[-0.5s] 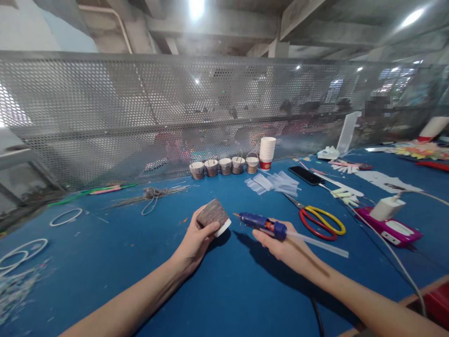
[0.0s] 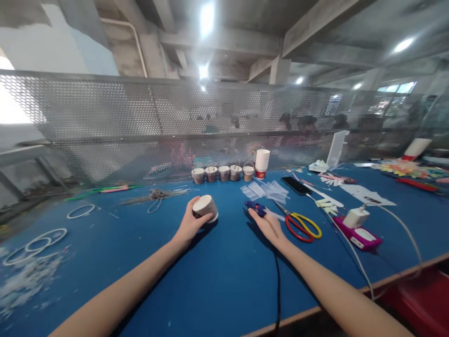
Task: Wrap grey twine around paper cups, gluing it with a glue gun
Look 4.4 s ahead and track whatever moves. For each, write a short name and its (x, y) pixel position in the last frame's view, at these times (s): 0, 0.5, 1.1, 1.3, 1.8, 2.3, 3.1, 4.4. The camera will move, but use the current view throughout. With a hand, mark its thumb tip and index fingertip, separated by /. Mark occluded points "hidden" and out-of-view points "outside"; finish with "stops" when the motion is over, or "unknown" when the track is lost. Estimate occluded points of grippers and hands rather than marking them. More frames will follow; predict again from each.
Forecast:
blue glue gun: (256, 208) (257, 210) (258, 210) (258, 210) (256, 209) (256, 208) (242, 211) (242, 223)
left hand: (212, 213)/(200, 198) (209, 210)/(192, 194) outside outside outside outside (183, 205)/(179, 201) (158, 183)/(155, 180)

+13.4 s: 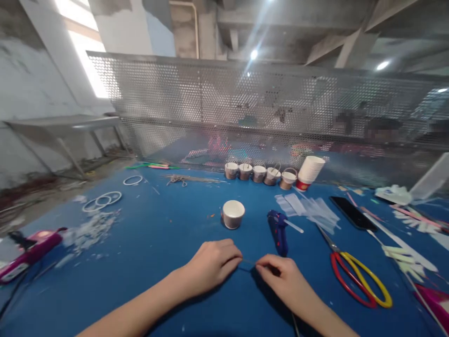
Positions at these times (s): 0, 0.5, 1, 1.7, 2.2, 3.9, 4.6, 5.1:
grey twine strand: (248, 263) (253, 278) (251, 272) (257, 271) (267, 284) (241, 253) (236, 257) (245, 248)
left hand: (240, 260)/(242, 266) (249, 283)/(249, 290) (246, 270)/(250, 279) (217, 216)/(215, 207) (238, 220)/(228, 193) (231, 214)/(223, 198) (230, 215)/(220, 201) (235, 219)/(223, 205)
right hand: (258, 267)/(254, 276) (255, 284)/(245, 271) (255, 278)/(251, 279) (253, 272)/(256, 275) (264, 285)/(268, 289) (245, 251)/(239, 254) (239, 255)/(231, 241) (243, 247)/(238, 247)

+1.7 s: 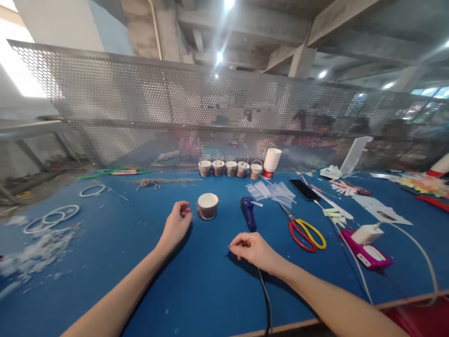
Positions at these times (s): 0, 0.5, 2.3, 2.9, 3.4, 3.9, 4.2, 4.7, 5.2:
twine-wrapped paper cup: (208, 206) (207, 206) (203, 211) (202, 212) (205, 211) (205, 212) (207, 212) (215, 216) (219, 216)
grey twine strand: (230, 250) (236, 255) (215, 239) (212, 244) (220, 234) (218, 226) (217, 228) (224, 221) (235, 222)
left hand: (191, 211)/(190, 205) (212, 212)/(201, 190) (205, 206)/(197, 195) (203, 207)/(193, 197) (207, 208)/(197, 200) (206, 207)/(194, 198) (206, 208)/(197, 197) (213, 214)/(206, 200) (219, 217)/(209, 202)
right hand: (227, 251)/(230, 253) (234, 255)/(238, 259) (219, 236)/(213, 240) (214, 241)/(206, 230) (217, 234)/(213, 235) (220, 230)/(214, 228) (220, 235)/(216, 231) (226, 222)/(225, 224) (235, 221)/(232, 225)

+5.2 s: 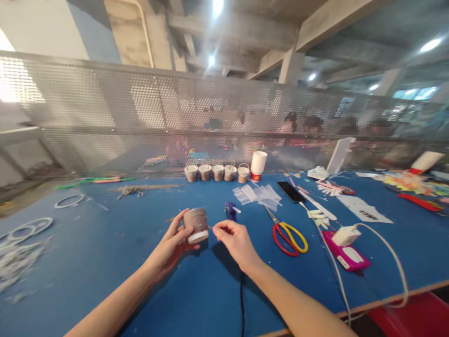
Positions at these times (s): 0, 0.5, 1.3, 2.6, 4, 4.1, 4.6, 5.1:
grey twine strand: (213, 230) (211, 236) (206, 242) (198, 248) (202, 242) (205, 242) (207, 244) (205, 247)
left hand: (196, 226)/(189, 210) (193, 236)/(190, 211) (199, 241)/(194, 215) (197, 243)/(188, 220) (200, 236)/(192, 215) (198, 236)/(194, 216) (199, 243)/(194, 215) (198, 245)/(195, 217)
right hand: (213, 230)/(211, 234) (214, 236)/(212, 242) (210, 242)/(206, 249) (201, 251)/(205, 250) (203, 243)/(209, 247) (204, 242)/(210, 246) (208, 240)/(212, 247) (205, 245)/(210, 250)

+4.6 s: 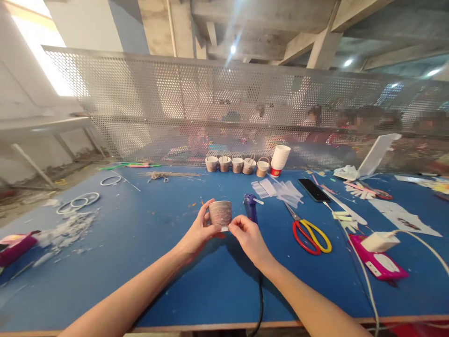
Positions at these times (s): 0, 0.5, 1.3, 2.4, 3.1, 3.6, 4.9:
twine-wrapped paper cup: (221, 215) (221, 217) (215, 211) (197, 191) (204, 195) (210, 201) (217, 206)
grey twine strand: (229, 227) (227, 231) (223, 226) (217, 231) (227, 259) (223, 248) (235, 273)
left hand: (222, 226)/(216, 201) (221, 228)/(217, 202) (220, 220)/(208, 198) (208, 197)/(194, 188) (211, 200)/(200, 190) (218, 208)/(205, 193) (220, 211)/(211, 197)
right hand: (230, 225)/(233, 232) (227, 229)/(232, 234) (225, 231)/(222, 231) unknown

